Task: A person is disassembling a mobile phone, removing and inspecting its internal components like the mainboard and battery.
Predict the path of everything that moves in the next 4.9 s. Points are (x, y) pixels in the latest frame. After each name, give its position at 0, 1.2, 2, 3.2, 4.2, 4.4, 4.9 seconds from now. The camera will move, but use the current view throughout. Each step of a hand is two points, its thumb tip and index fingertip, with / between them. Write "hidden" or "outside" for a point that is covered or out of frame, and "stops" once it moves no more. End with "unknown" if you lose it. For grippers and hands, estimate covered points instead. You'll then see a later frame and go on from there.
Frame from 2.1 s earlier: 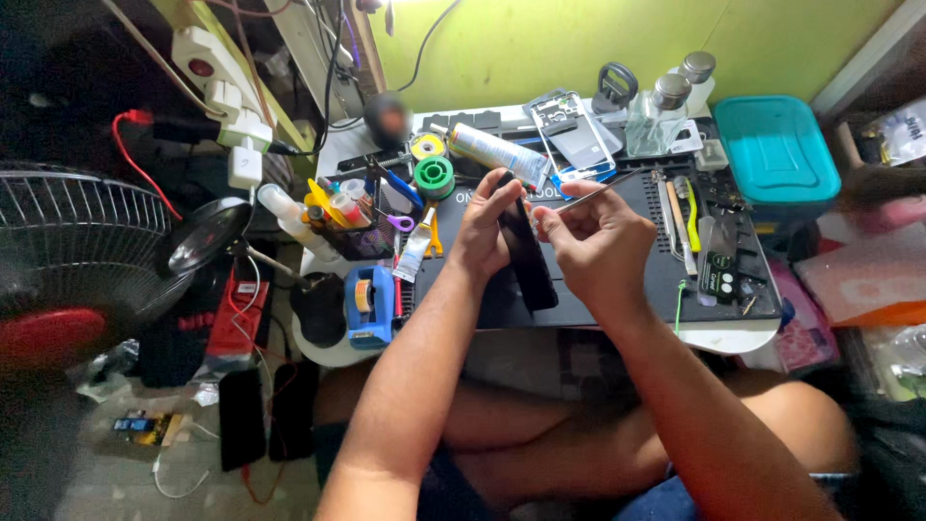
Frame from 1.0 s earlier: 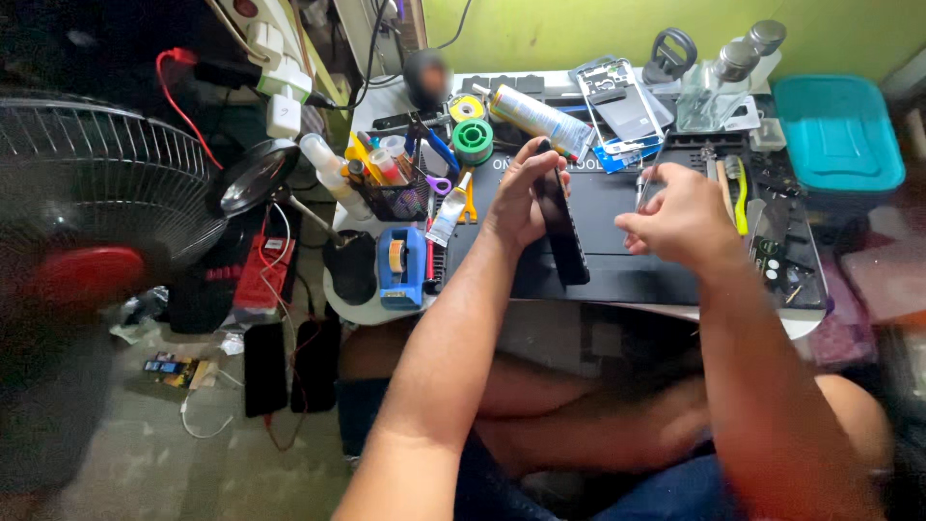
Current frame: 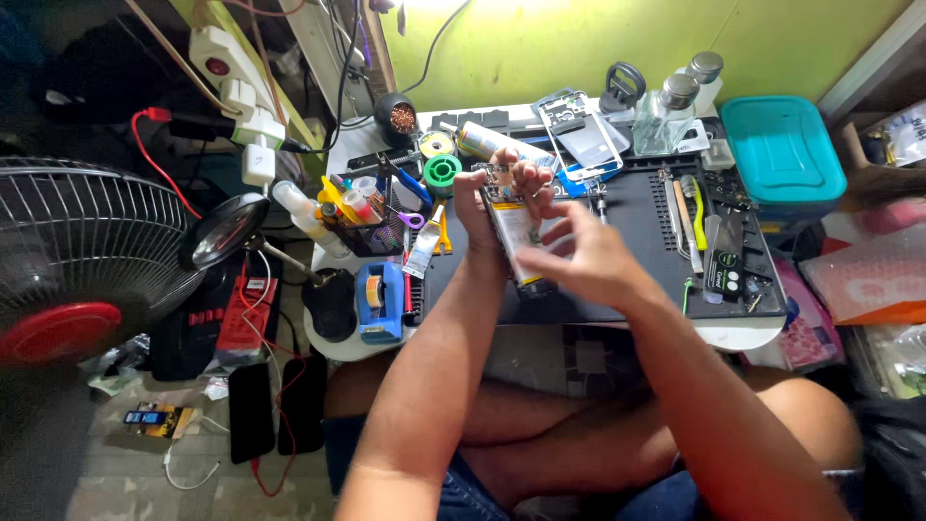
opened smartphone with battery: (521, 234) (545, 240) (540, 234) stops
left hand: (482, 172)/(510, 159) (527, 210)/(513, 163) (519, 205)/(508, 161) (513, 195)/(511, 162) stops
right hand: (516, 255)/(546, 216) (546, 222)/(555, 208) (549, 207)/(547, 198) (578, 217)/(578, 205) (580, 229)/(589, 213) stops

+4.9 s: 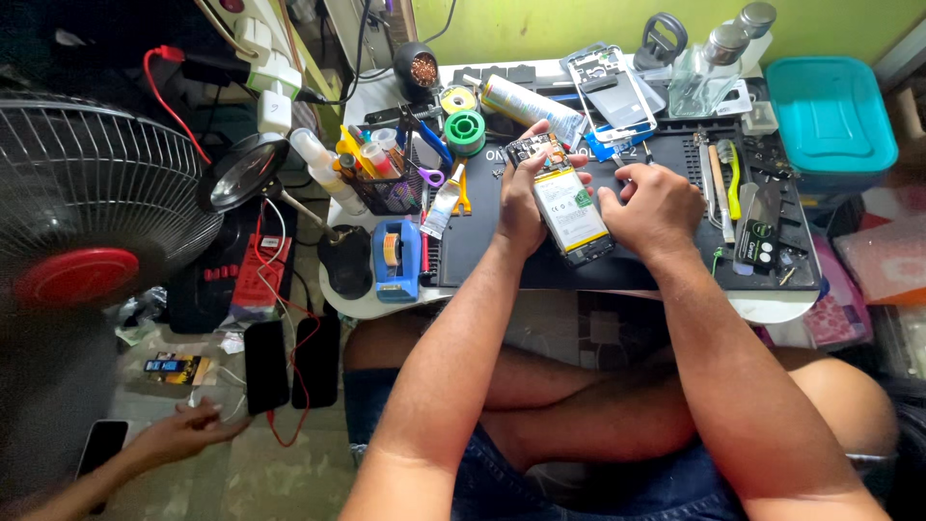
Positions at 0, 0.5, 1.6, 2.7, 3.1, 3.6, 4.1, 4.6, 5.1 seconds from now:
opened smartphone with battery: (561, 200) (561, 201) (563, 200) (561, 192) (571, 165) (574, 163) (580, 163) (584, 153) (544, 190)
right hand: (607, 193)/(617, 176) (607, 194)/(617, 177) (608, 194)/(620, 177) (600, 176)/(601, 155) (572, 209)/(563, 177) (587, 193)/(579, 175) (597, 191)/(590, 177) (594, 190)/(587, 166) (563, 224)/(566, 186)

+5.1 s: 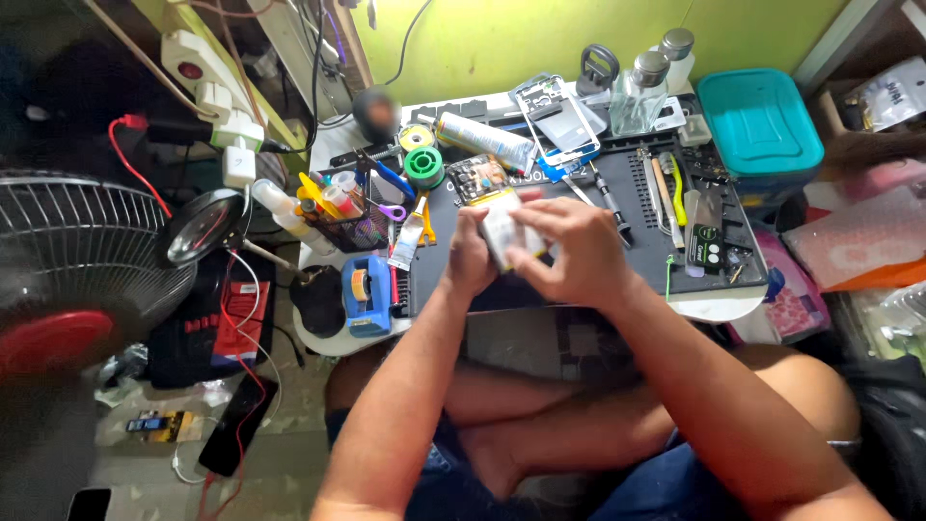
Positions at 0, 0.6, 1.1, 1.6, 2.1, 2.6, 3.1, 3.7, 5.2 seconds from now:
opened smartphone with battery: (496, 217) (511, 241) (517, 248) (512, 248) (507, 244) (509, 244) (513, 246) (516, 248) (518, 256)
phone mainboard: (479, 178) (505, 193) (518, 201) (517, 201) (511, 200) (512, 198) (520, 202) stops
left hand: (490, 207)/(526, 185) (517, 238)/(521, 211) (524, 247)/(537, 217) (515, 236)/(543, 221) (503, 234)/(537, 215) (507, 235)/(538, 216) (516, 239)/(542, 219) (514, 221)/(543, 218) (495, 206)/(545, 221)
right hand: (512, 247)/(511, 212) (527, 221)/(529, 210) (529, 236)/(535, 217) (557, 213)/(552, 194) (552, 224)/(544, 192) (551, 232)/(538, 193) (551, 211)/(547, 197) (541, 204)/(545, 189) (534, 240)/(533, 227)

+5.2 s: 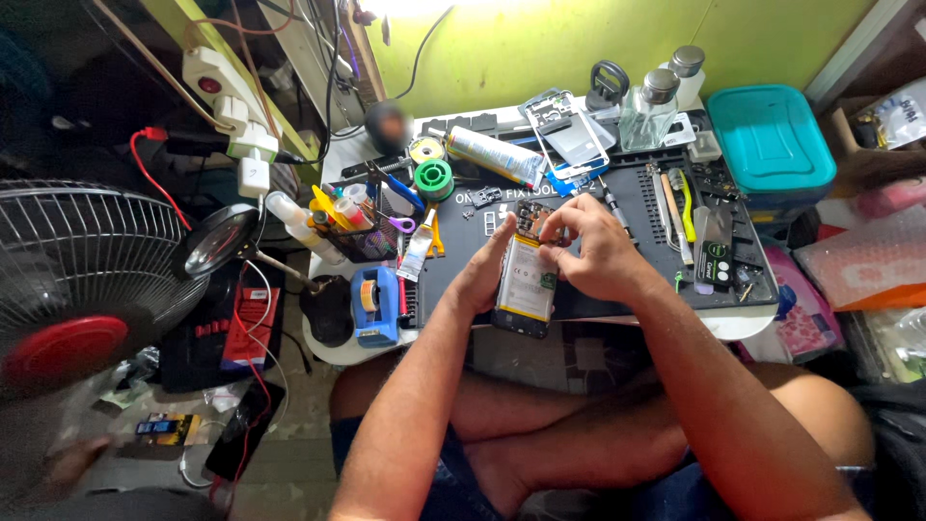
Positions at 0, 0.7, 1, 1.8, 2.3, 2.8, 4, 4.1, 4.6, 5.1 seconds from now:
left hand: (507, 219)/(557, 234) (505, 209)/(552, 236) (516, 217)/(553, 238) (528, 221)/(543, 230) (547, 238)/(551, 232) (551, 248)/(558, 237) (549, 258)/(554, 252) (549, 258)/(554, 252) (548, 260)/(553, 252) (556, 254)/(557, 246)
right hand: (546, 253)/(545, 240) (528, 251)/(532, 233) (532, 257)/(538, 237) (548, 230)/(558, 209) (561, 226)/(556, 193) (570, 232)/(551, 195) (542, 264)/(540, 205) (544, 266)/(541, 206) (549, 264)/(538, 211) (558, 244)/(549, 214)

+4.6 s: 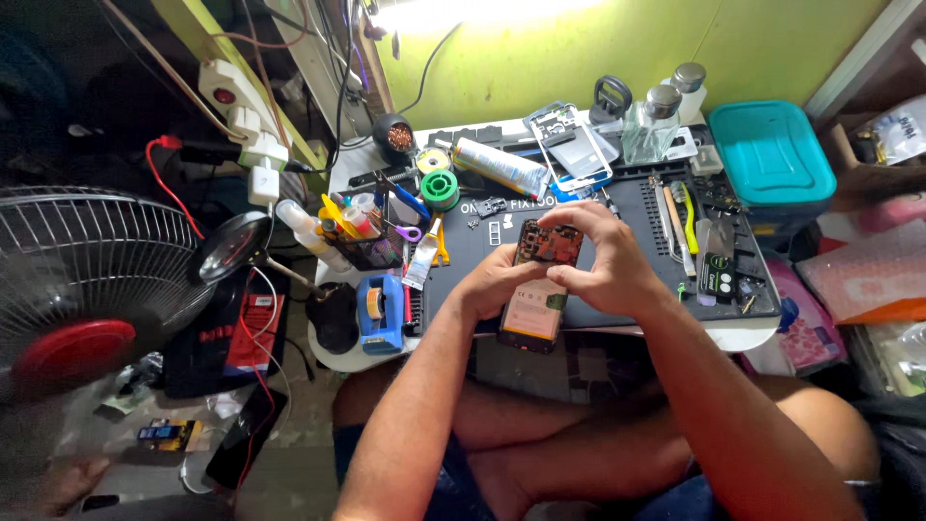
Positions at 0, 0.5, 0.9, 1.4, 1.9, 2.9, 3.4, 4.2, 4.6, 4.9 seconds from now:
opened smartphone with battery: (538, 287) (536, 284) (537, 281) (532, 271) (532, 272) (535, 264) (523, 262) (538, 266) stops
phone mainboard: (550, 242) (545, 237) (544, 232) (558, 210) (553, 246) (532, 268) (524, 262) (541, 267) stops
left hand: (551, 270)/(556, 262) (558, 264)/(559, 256) (558, 260)/(561, 253) (541, 258)/(542, 225) (515, 228)/(524, 207) (529, 268)/(520, 203) (517, 235)/(503, 207) (536, 231)/(495, 196) (536, 234)/(496, 198) (539, 224)/(494, 195)
right hand: (552, 274)/(541, 222) (561, 254)/(551, 225) (558, 237)/(557, 218) (576, 222)/(578, 207) (563, 244)/(555, 227) (617, 214)/(613, 192) (603, 233)/(609, 233) (605, 232)/(611, 216) (591, 230)/(605, 208) (598, 230)/(607, 207)

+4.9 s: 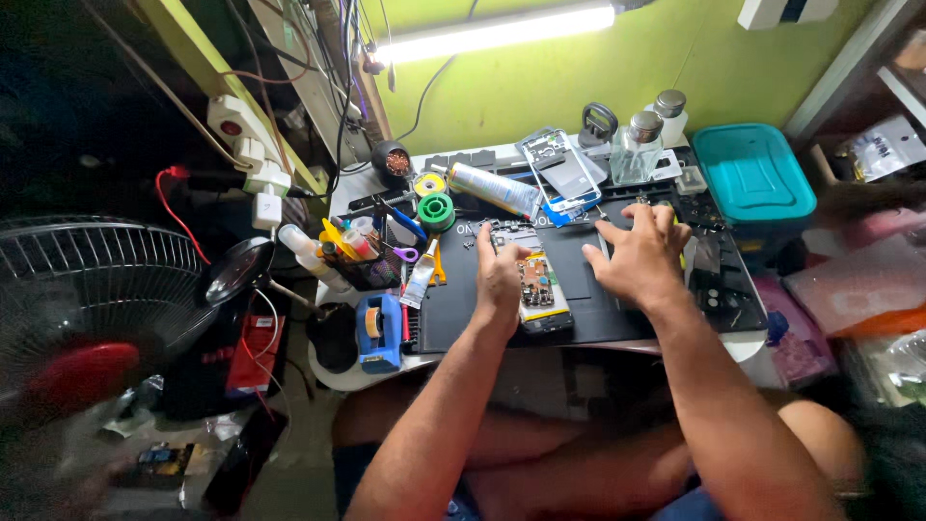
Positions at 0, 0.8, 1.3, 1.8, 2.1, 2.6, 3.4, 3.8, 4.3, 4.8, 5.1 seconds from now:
opened smartphone with battery: (535, 281) (564, 258) (527, 304) (525, 305) (524, 307) (527, 301) stops
phone mainboard: (535, 282) (578, 258) (539, 302) stops
metal tweezers: (603, 245) (603, 245) (603, 245) (603, 245) (603, 245) (603, 245) (617, 260) (622, 262) (617, 239) (616, 239) (625, 239)
left hand: (530, 244)/(488, 217) (474, 240)/(459, 215) (479, 260)/(487, 241) (491, 249)/(488, 248) (501, 246)/(493, 244) (491, 256)/(493, 241) (529, 328)/(517, 258) (529, 325)/(513, 261) (529, 328)/(513, 268) stops
right hand: (589, 249)/(598, 227) (583, 302)/(576, 235) (568, 333)/(529, 274) (568, 333)/(529, 274) (564, 333)/(531, 274) (558, 333)/(532, 267) (608, 253)/(620, 243) (620, 250)/(625, 246) (631, 261)/(624, 260) (627, 260)/(622, 265) (619, 267)/(618, 271)

